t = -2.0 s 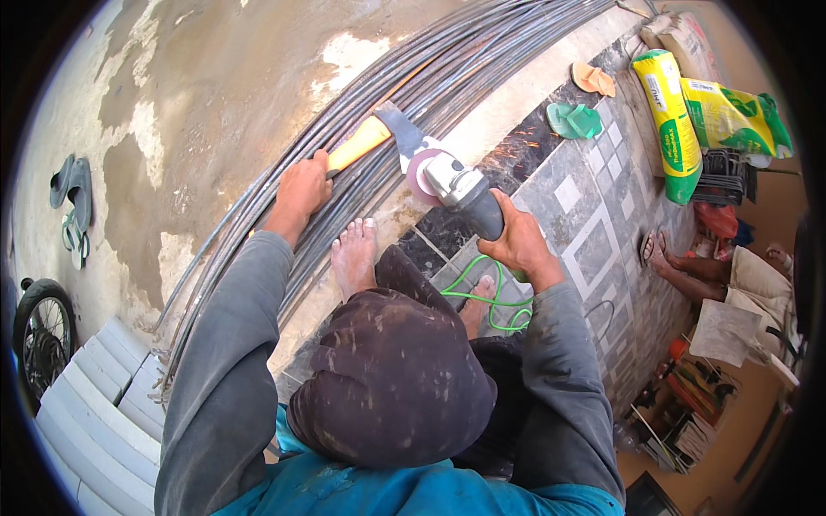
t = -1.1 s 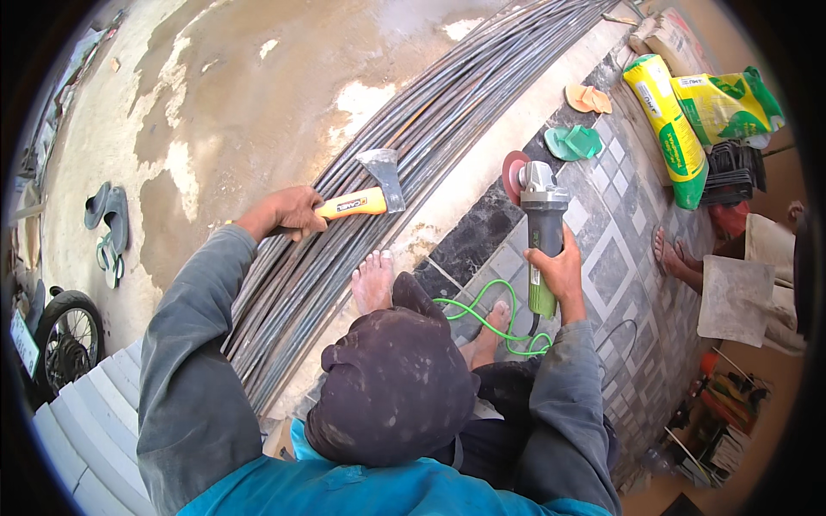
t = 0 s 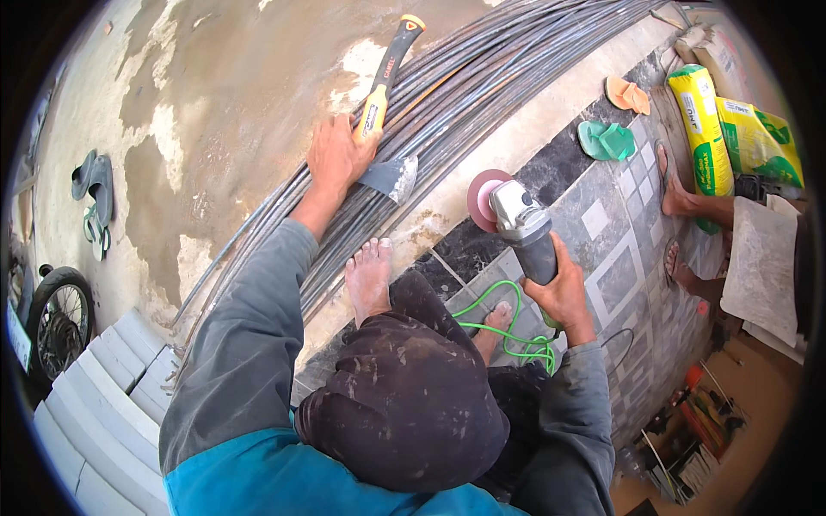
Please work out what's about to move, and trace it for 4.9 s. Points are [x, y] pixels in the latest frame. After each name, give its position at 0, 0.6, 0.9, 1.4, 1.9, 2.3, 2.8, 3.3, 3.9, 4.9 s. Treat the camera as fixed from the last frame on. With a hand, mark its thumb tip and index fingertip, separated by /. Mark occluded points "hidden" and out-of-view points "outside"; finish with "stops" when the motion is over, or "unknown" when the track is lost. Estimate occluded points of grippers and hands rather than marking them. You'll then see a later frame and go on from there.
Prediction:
hatchet with yellow and black handle: [373, 114] [384, 127] [387, 123] [393, 123] stops
angle grinder with green cord: [527, 232] [517, 241] [502, 249] [475, 246] [488, 210] [497, 194] [485, 213] [495, 201] [478, 229] [486, 221]
left hand: [379, 135]/[353, 112] [383, 148]/[366, 155] [382, 138]/[373, 149] [387, 138]/[378, 148] [393, 142]/[384, 150] stops
right hand: [529, 277]/[548, 228] [524, 288]/[540, 237] [519, 295]/[526, 239] [510, 289]/[502, 227] [517, 262]/[513, 201] [524, 250]/[519, 191] [522, 253]/[511, 195] [525, 246]/[518, 191] [516, 263]/[503, 206] [521, 258]/[511, 201]

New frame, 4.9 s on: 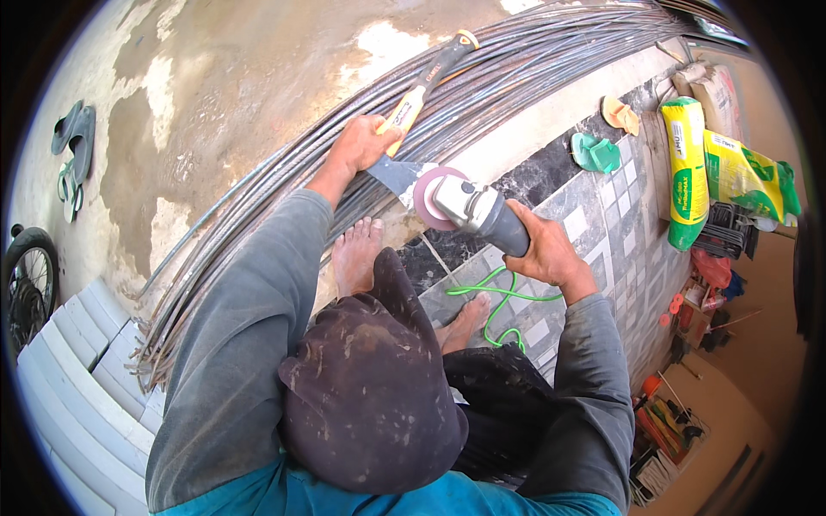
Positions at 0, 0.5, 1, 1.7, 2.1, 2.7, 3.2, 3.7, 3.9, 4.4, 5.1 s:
angle grinder with green cord: [484, 213] [492, 201] [490, 206] [490, 205] [484, 215] [519, 188] [482, 219] [468, 230] [485, 212] [467, 234] [471, 229]
right hand: [513, 251]/[510, 197] [514, 248]/[514, 194] [515, 251]/[514, 198] [515, 252]/[512, 198] [513, 256]/[509, 201] [530, 241]/[536, 191] [506, 264]/[506, 207] [502, 268]/[497, 213] [507, 259]/[507, 203] [503, 267]/[496, 213] [505, 265]/[498, 210]

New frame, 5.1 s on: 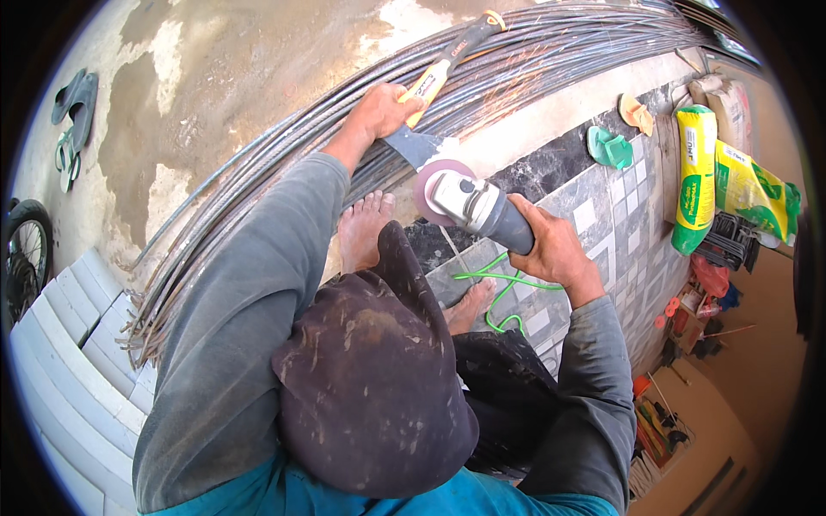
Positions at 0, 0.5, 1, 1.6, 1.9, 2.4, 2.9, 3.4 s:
angle grinder with green cord: [485, 210] [492, 193] [504, 183] [492, 191] [486, 205] [487, 206] [496, 193] [479, 217]
right hand: [518, 249]/[515, 193] [520, 239]/[517, 184] [525, 236]/[525, 179] [524, 236]/[521, 180] [521, 244]/[518, 187] [517, 246]/[514, 190] [518, 244]/[518, 189] [516, 254]/[513, 196]

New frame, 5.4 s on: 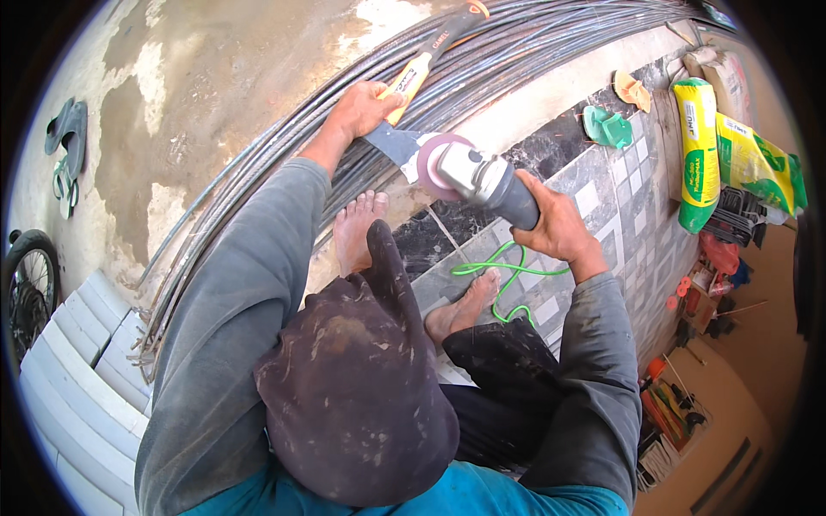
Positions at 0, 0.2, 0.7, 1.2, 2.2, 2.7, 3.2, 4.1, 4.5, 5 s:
angle grinder with green cord: [492, 182] [486, 194] [488, 182] [502, 170] [490, 182] [481, 196] [480, 201] [494, 188] [488, 187] [475, 208]

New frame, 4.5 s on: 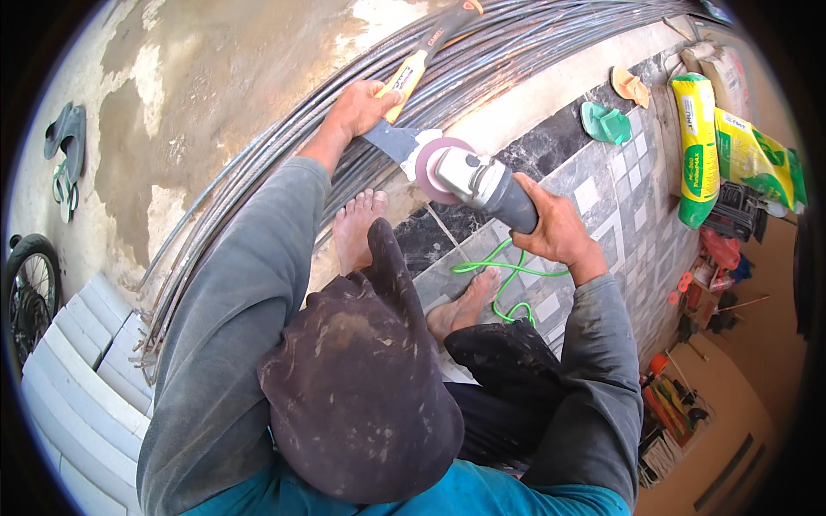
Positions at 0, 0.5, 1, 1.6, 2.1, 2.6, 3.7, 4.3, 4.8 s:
angle grinder with green cord: [488, 184] [475, 206] [497, 176] [488, 183] [499, 166] [525, 171] [482, 192] [480, 202] [494, 186]
right hand: [518, 233]/[511, 176] [516, 237]/[506, 181] [524, 225]/[519, 168] [522, 225]/[516, 167] [524, 219]/[519, 162] [539, 224]/[546, 166] [519, 235]/[511, 176] [516, 239]/[509, 181] [520, 235]/[515, 177]

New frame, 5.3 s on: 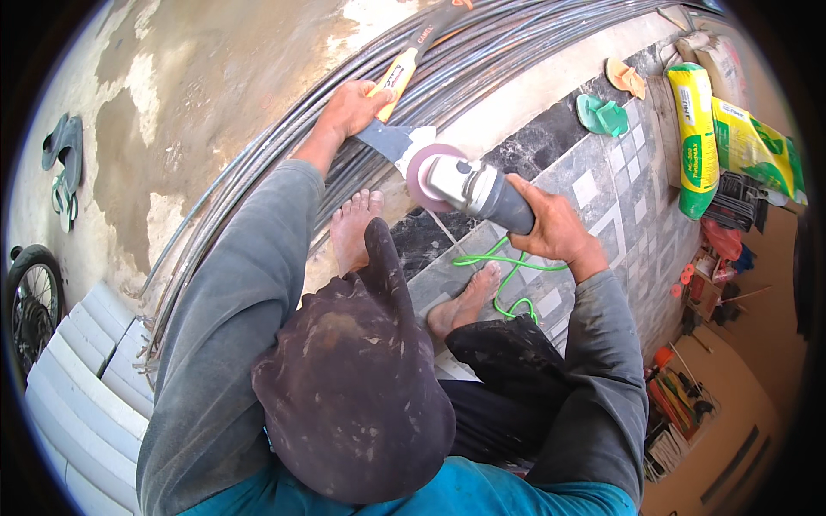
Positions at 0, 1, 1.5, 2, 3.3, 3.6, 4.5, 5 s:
angle grinder with green cord: [483, 191] [493, 166] [480, 189] [499, 161] [472, 201] [482, 197] [487, 181] [493, 173]
right hand: [518, 234]/[508, 177] [521, 218]/[514, 159] [519, 222]/[507, 164] [527, 211]/[518, 155] [513, 232]/[502, 176] [517, 231]/[507, 174] [520, 224]/[511, 167] [520, 225]/[513, 167]

